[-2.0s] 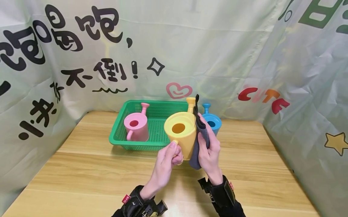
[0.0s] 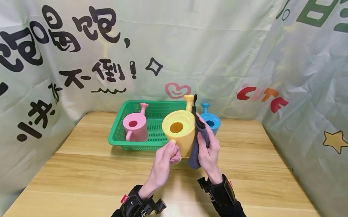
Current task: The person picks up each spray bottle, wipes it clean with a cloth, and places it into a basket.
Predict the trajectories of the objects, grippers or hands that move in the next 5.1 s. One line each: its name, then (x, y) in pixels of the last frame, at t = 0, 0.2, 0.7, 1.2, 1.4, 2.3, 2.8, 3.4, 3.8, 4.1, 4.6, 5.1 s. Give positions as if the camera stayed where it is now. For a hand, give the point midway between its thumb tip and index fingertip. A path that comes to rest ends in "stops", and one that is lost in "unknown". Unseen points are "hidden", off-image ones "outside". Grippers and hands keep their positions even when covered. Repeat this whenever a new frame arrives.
yellow watering can: (180, 133) (181, 133) (173, 129) (169, 128) (167, 128) (166, 126) (163, 124) (170, 129) (171, 130) (170, 129) stops
dark gray cloth: (198, 137) (198, 137) (193, 137) (194, 136) (192, 135) (191, 135) (188, 133) (192, 136) (194, 135) (189, 136) (185, 135) (185, 135)
left hand: (176, 152) (176, 152) (167, 147) (165, 145) (165, 144) (164, 142) (159, 139) (171, 148) (174, 150) (170, 149) (165, 146) (168, 147)
right hand: (202, 125) (203, 125) (194, 128) (183, 136) (183, 135) (178, 138) (178, 140) (183, 135) (185, 134) (190, 130) (183, 129) (186, 129)

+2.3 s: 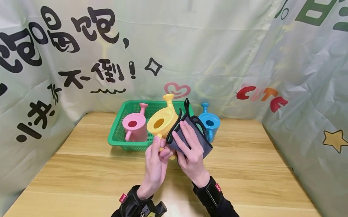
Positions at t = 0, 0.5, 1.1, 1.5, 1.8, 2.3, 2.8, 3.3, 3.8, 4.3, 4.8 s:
yellow watering can: (165, 126) (162, 124) (169, 129) (170, 130) (169, 129) (165, 127) (167, 129) (169, 129) (166, 127) (174, 133) (160, 126)
dark gray cloth: (190, 134) (187, 133) (192, 135) (193, 135) (188, 136) (184, 135) (185, 135) (189, 135) (188, 133) (194, 132) (183, 131)
left hand: (163, 142) (158, 139) (170, 147) (173, 150) (169, 149) (165, 146) (167, 147) (171, 149) (167, 147) (173, 150) (163, 138)
right hand: (177, 138) (177, 140) (182, 134) (184, 133) (189, 129) (182, 129) (185, 129) (189, 131) (188, 131) (193, 127) (185, 137)

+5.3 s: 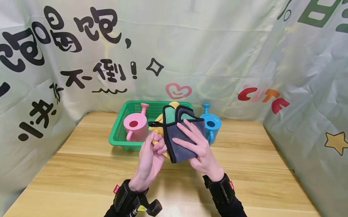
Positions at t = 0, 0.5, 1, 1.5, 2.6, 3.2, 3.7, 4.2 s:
yellow watering can: (160, 126) (158, 127) (157, 126) (156, 126) (176, 132) (167, 127) (165, 127) (172, 129)
dark gray cloth: (183, 134) (182, 134) (182, 134) (181, 133) (196, 131) (185, 130) (184, 130) (192, 132)
left hand: (156, 135) (154, 134) (152, 133) (152, 134) (176, 151) (168, 145) (166, 143) (170, 147)
right hand: (186, 145) (184, 144) (182, 144) (182, 143) (193, 130) (185, 131) (184, 133) (191, 127)

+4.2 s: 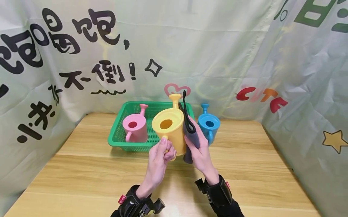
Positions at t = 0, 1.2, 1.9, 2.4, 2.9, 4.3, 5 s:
dark gray cloth: (190, 132) (186, 130) (187, 131) (195, 132) (196, 134) (200, 136) (199, 138)
left hand: (169, 147) (166, 146) (168, 147) (172, 149) (170, 150) (173, 155) (174, 156)
right hand: (190, 127) (184, 132) (187, 131) (193, 131) (195, 130) (200, 126) (199, 127)

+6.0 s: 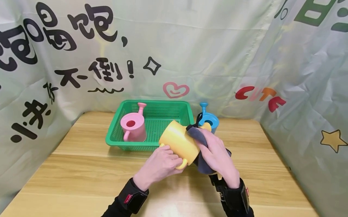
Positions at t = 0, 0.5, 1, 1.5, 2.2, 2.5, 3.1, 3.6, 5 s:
yellow watering can: (179, 142) (181, 152) (178, 158) (172, 155) (167, 165) (165, 166) (172, 178) stops
dark gray cloth: (202, 148) (205, 152) (196, 144) (193, 153) (182, 157) (186, 161) (186, 165) (180, 159) (178, 161)
left hand: (183, 166) (190, 176) (186, 175) (181, 177) (169, 177) (165, 181) (162, 180) stops
right hand: (196, 135) (193, 142) (189, 148) (188, 158) (176, 162) (182, 168) (184, 170) (176, 166) (176, 167)

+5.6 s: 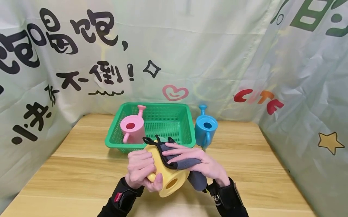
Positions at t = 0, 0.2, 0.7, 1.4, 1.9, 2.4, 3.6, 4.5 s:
yellow watering can: (166, 171) (167, 175) (166, 170) (165, 169) (163, 168) (163, 166) (163, 166) (161, 164)
left hand: (157, 176) (161, 177) (158, 175) (159, 174) (158, 180) (159, 183) (160, 186) (158, 181)

